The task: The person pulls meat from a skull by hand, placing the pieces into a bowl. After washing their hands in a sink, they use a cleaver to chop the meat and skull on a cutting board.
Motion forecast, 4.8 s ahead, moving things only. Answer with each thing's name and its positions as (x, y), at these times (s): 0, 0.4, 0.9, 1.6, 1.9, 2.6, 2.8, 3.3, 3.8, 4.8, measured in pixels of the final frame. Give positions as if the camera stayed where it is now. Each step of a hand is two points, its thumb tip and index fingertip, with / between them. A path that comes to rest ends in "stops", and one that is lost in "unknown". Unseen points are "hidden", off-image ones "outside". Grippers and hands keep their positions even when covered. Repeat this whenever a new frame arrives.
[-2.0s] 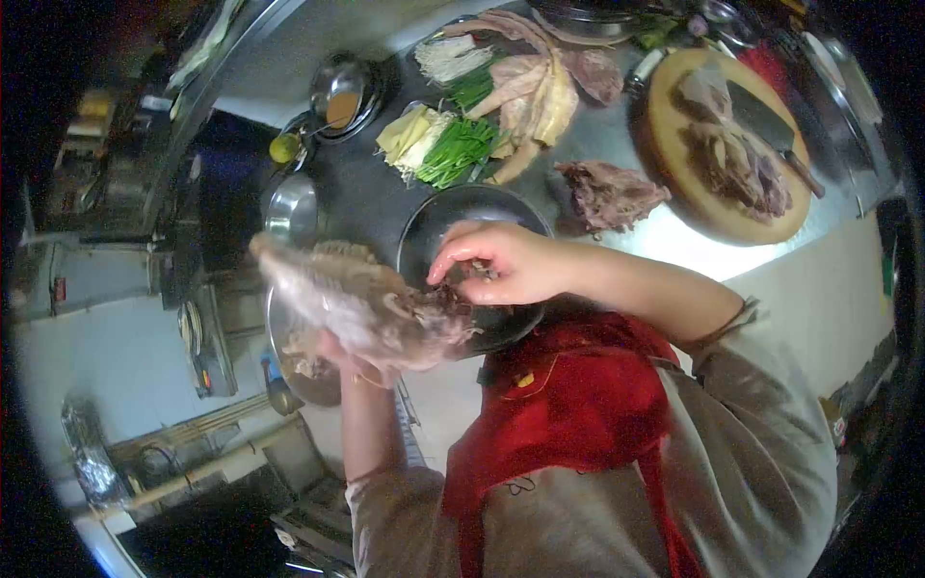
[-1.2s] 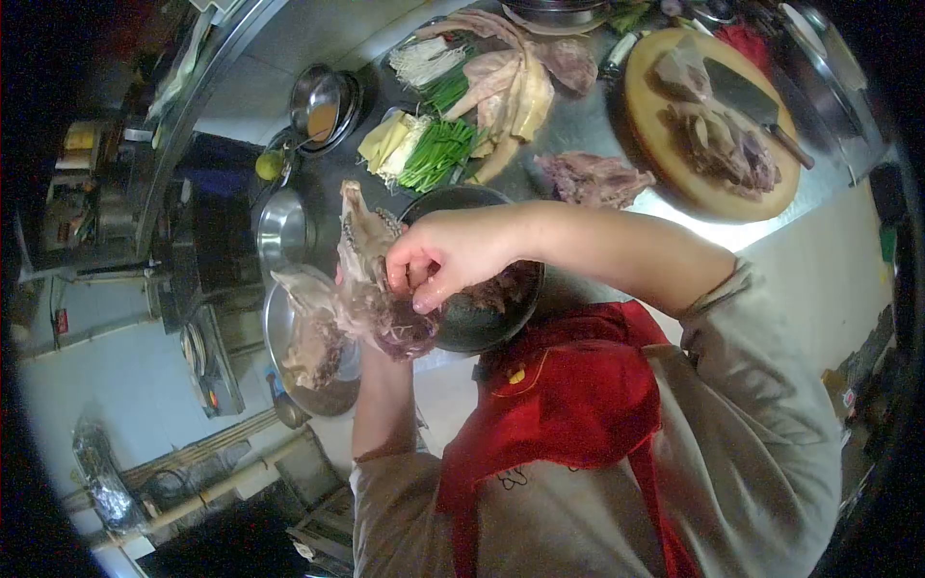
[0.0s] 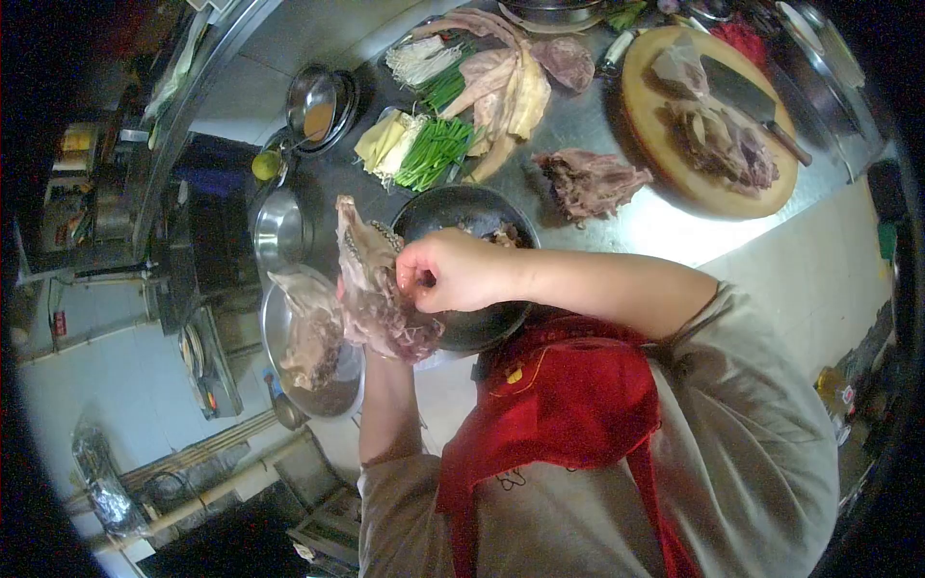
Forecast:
cooked animal skull: (377, 292) (381, 296) (386, 287) (397, 291) (397, 303) (389, 285) (387, 287) (390, 289) (392, 302) (367, 289)
left hand: (337, 281)/(365, 250) (336, 284)/(388, 251) (342, 279)/(380, 241) (364, 274)/(398, 243) (360, 275)/(400, 242) (349, 284)/(378, 249) (350, 287)/(377, 250) (350, 289)/(375, 250) (350, 295)/(384, 261) (361, 293)/(378, 246)
right hand: (420, 298)/(411, 289) (440, 265)/(435, 258) (437, 318)/(411, 309) (434, 315)/(412, 311) (420, 297)/(408, 285) (452, 299)/(437, 273) (465, 308)/(453, 287) (470, 316)/(465, 304) (468, 275)/(467, 265) (386, 318)/(372, 265)

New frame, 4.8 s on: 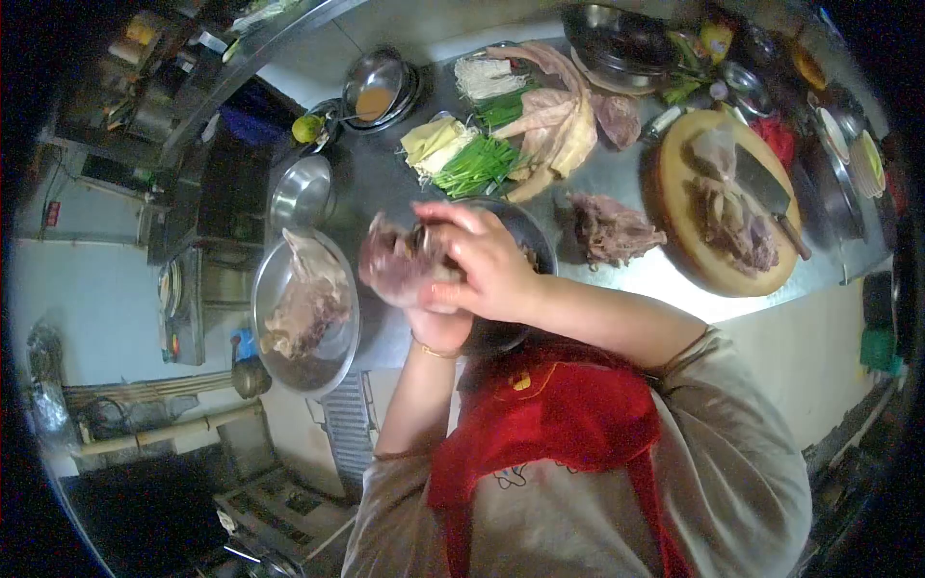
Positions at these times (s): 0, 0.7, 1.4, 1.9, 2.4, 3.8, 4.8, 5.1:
cooked animal skull: (406, 263) (432, 252) (395, 256) (406, 253) (408, 246) (408, 275) (334, 341) (332, 329)
left hand: (392, 268)/(422, 228) (451, 280)/(440, 237) (454, 287)/(411, 238) (458, 289)/(410, 239) (452, 287)/(418, 236) (406, 286)/(410, 248) (327, 364)/(358, 314) (327, 354)/(369, 301)
right hand: (426, 291)/(425, 239) (443, 216)/(443, 199) (449, 280)/(446, 253) (452, 293)/(446, 280) (455, 291)/(443, 284) (508, 269)/(507, 245) (461, 297)/(463, 295) (451, 290)/(451, 287)

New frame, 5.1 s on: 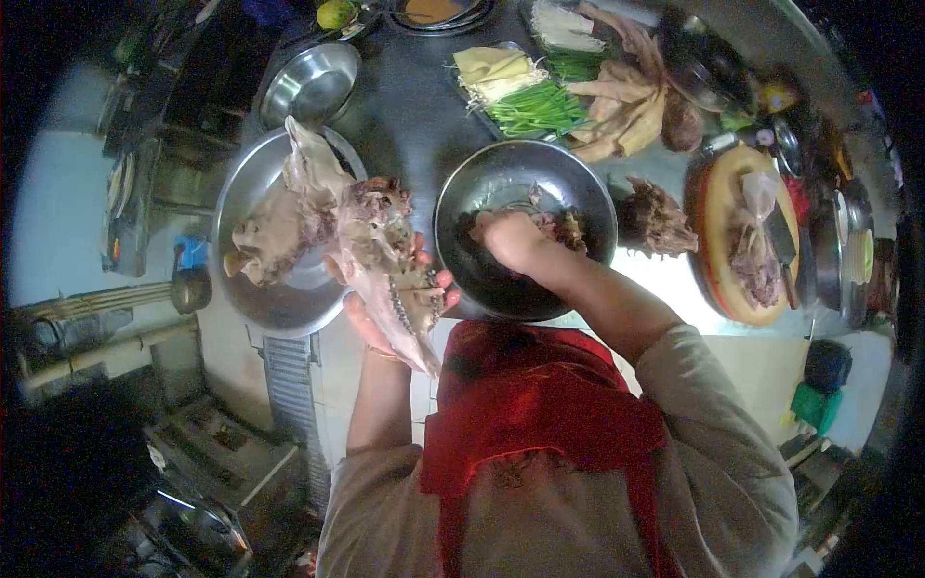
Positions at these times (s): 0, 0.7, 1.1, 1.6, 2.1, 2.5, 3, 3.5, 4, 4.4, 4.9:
cooked animal skull: (386, 272) (472, 235) (508, 241) (380, 236) (319, 270) (313, 262) (311, 271) stops
meaty lower jaw piece: (659, 220) (659, 220) (659, 220) (659, 220) (659, 220) (660, 221) (637, 227) (645, 190) (598, 176) (538, 191) (535, 185)
left hand: (348, 300)/(415, 235) (453, 244)/(506, 218) (505, 283)/(533, 235) (364, 280)/(374, 221) (310, 303)/(293, 246) (329, 253)/(323, 217) (665, 209)/(636, 183) (679, 211)/(654, 191) (619, 246)/(592, 162) (428, 268)/(495, 173) (418, 224)/(483, 165)
right hand: (483, 237)/(482, 234) (565, 243)/(560, 219) (572, 229)/(584, 190) (582, 243)/(599, 208) (561, 243)/(558, 214) (665, 256)/(673, 241) (688, 235)/(675, 239) (666, 222)/(670, 202) (647, 236)/(661, 186) (629, 233)/(609, 180) (647, 174)/(586, 151)

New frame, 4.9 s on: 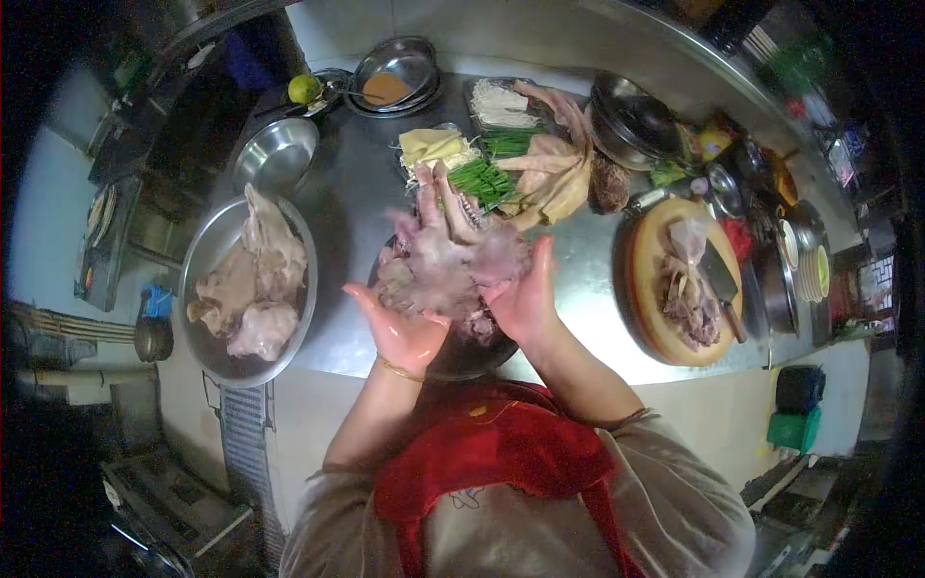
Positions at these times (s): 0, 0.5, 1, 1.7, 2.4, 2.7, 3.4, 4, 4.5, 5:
meaty lower jaw piece: (451, 253) (453, 262) (439, 303) (460, 308) (446, 272) (448, 270) (457, 281) stops
bare curved jawbone: hidden hidden (389, 276) (428, 268) (395, 292) (415, 318) (362, 317) (344, 309) (525, 281) hidden
left hand: (343, 283)/(401, 235) (377, 293)/(418, 272) (399, 278)/(400, 272) (429, 260)/(433, 253) (309, 300)/(336, 295) (330, 270)/(353, 294) (313, 216)/(339, 249) (236, 220)/(264, 252) (457, 221)/(509, 227) (397, 279)/(390, 256)
right hand: (547, 233)/(492, 219) (525, 228)/(483, 224) (451, 301)/(434, 279) (453, 298)/(448, 281) (472, 269)/(469, 264) (476, 298)/(471, 259) (442, 323)/(446, 314) (421, 328)/(423, 248) (609, 256)/(604, 231) (730, 210)/(734, 202)

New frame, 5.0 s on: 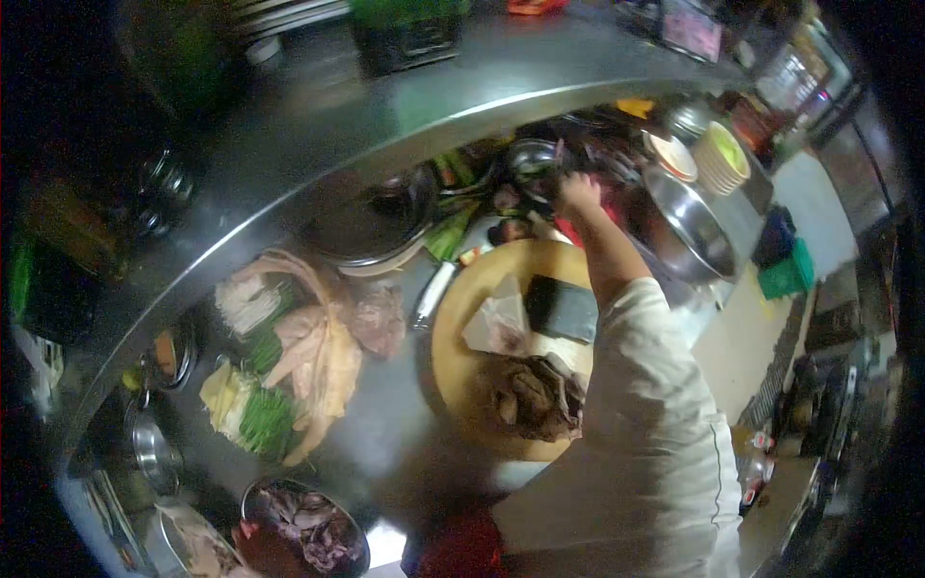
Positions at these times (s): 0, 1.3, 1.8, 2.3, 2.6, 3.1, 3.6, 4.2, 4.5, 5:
meaty lower jaw piece: (308, 520) (308, 520) (309, 525) (318, 525) (328, 507) (316, 532) (325, 536) (335, 528) (323, 540) hidden
small steel bowl with vegetable scraps: (536, 168) (362, 490) (363, 482) stops
left hand: (273, 526)/(257, 512) (280, 518)/(273, 504) (311, 535)/(284, 512) (320, 531)/(307, 521) (322, 521)/(300, 505) (331, 556)/(321, 544) (342, 561)/(314, 548) (330, 542)/(326, 539) (334, 542)/(304, 528) (350, 555)/(301, 531)
right hand: (562, 197)/(564, 180) (374, 529)/(355, 521) (294, 517)/(280, 497) (307, 528)/(305, 523) (338, 488)/(333, 479) (307, 527)/(300, 519) (323, 535)/(340, 531) (321, 512)/(338, 506) (326, 551)/(325, 545) (337, 557)/(335, 549)

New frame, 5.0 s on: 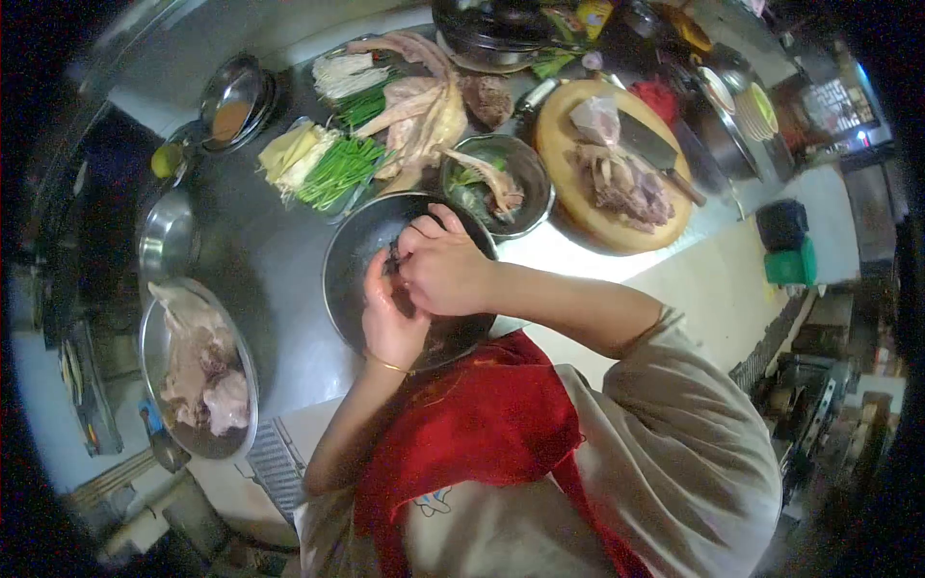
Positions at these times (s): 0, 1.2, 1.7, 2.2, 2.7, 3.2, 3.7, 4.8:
meaty lower jaw piece: hidden (400, 269) (409, 280) (413, 279) (411, 281) (414, 279) (408, 277) (415, 297)
left hand: (427, 301)/(381, 252) (420, 282)/(382, 250) (421, 287)/(414, 265) (415, 281)/(403, 263) (412, 274)/(409, 266) (409, 271)/(405, 273) (398, 271)/(368, 249) (400, 296)/(368, 248)
right hand: (418, 291)/(418, 281) (409, 260)/(411, 253) (422, 277)/(421, 270) (420, 267)/(417, 261) (412, 258)/(410, 252) (406, 246)/(409, 248) (414, 249)/(413, 243) (405, 278)/(416, 270)

